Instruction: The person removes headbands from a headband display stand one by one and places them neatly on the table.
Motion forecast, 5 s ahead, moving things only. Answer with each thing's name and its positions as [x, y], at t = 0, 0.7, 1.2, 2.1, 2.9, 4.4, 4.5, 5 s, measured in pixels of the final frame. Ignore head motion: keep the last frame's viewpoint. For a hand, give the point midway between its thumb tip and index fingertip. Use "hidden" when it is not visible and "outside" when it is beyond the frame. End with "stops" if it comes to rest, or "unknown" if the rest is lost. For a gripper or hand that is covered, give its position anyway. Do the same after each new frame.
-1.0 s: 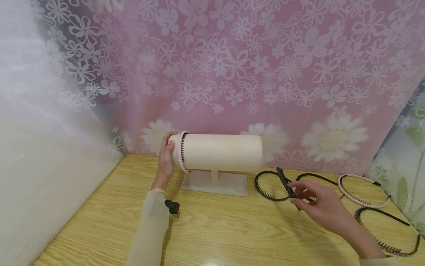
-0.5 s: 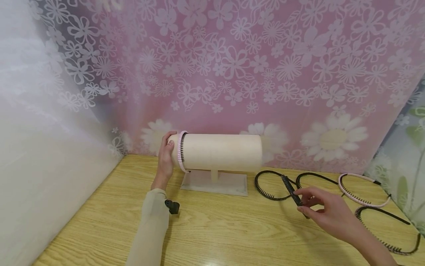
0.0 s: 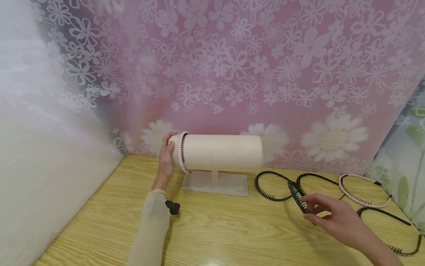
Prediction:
black toothed headband: [299, 198] [304, 208] [312, 215] [323, 221] [332, 225] stops
right hand: [305, 208] [306, 218] [309, 226] [317, 234] [327, 239] [313, 203] [311, 199] [297, 183]

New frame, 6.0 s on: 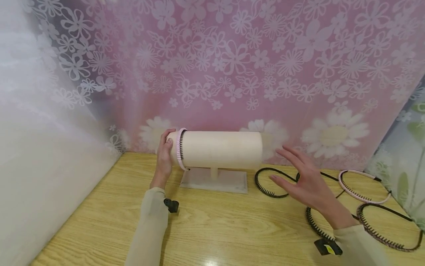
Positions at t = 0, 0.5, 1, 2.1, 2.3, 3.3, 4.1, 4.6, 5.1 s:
right hand: [278, 165] [267, 158] [254, 151] [225, 144] [219, 143] [197, 140] [186, 137] [187, 139] [190, 140]

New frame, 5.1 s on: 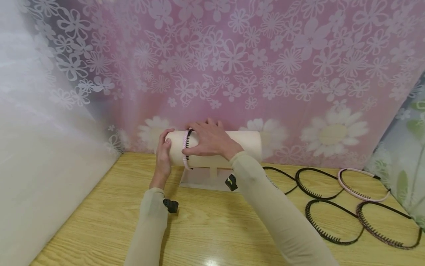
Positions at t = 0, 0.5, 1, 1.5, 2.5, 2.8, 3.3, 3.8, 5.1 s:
pink headband with black teeth: [187, 149] [187, 149] [189, 150] [194, 150] [199, 150] [201, 151] [206, 151] [209, 151] [218, 151]
right hand: [189, 140] [188, 141] [190, 142] [195, 141] [200, 143] [203, 143] [207, 143] [209, 143] [219, 143]

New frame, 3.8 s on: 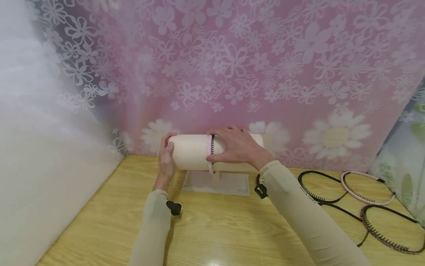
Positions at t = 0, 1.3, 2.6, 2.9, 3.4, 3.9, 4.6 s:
pink headband with black teeth: [211, 154] [220, 154] [232, 154] [234, 153] [237, 153] [240, 154] hidden
right hand: [212, 145] [221, 145] [233, 146] [235, 146] [238, 146] [241, 146] unknown

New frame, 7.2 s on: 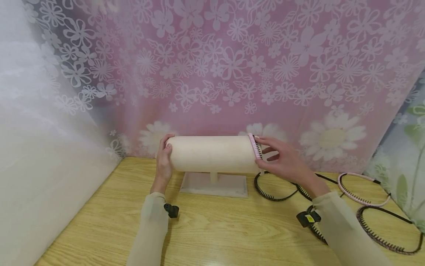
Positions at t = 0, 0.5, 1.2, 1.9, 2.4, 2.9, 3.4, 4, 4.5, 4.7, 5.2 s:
pink headband with black teeth: [256, 150] [255, 149] [254, 149] [259, 148] [271, 155] [275, 170] [277, 187] [277, 207] [279, 218] stops
right hand: [259, 150] [261, 155] [261, 156] [268, 157] [278, 165] [284, 179] [285, 199] [284, 221] [280, 233] [277, 234] [272, 234]

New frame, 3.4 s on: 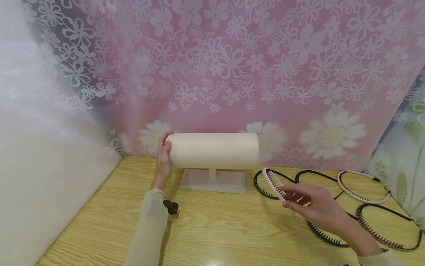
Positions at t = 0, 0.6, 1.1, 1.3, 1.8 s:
pink headband with black teeth: [277, 185] [277, 206] [278, 216] stops
right hand: [284, 197] [283, 219] [280, 231] [277, 232] [272, 232]

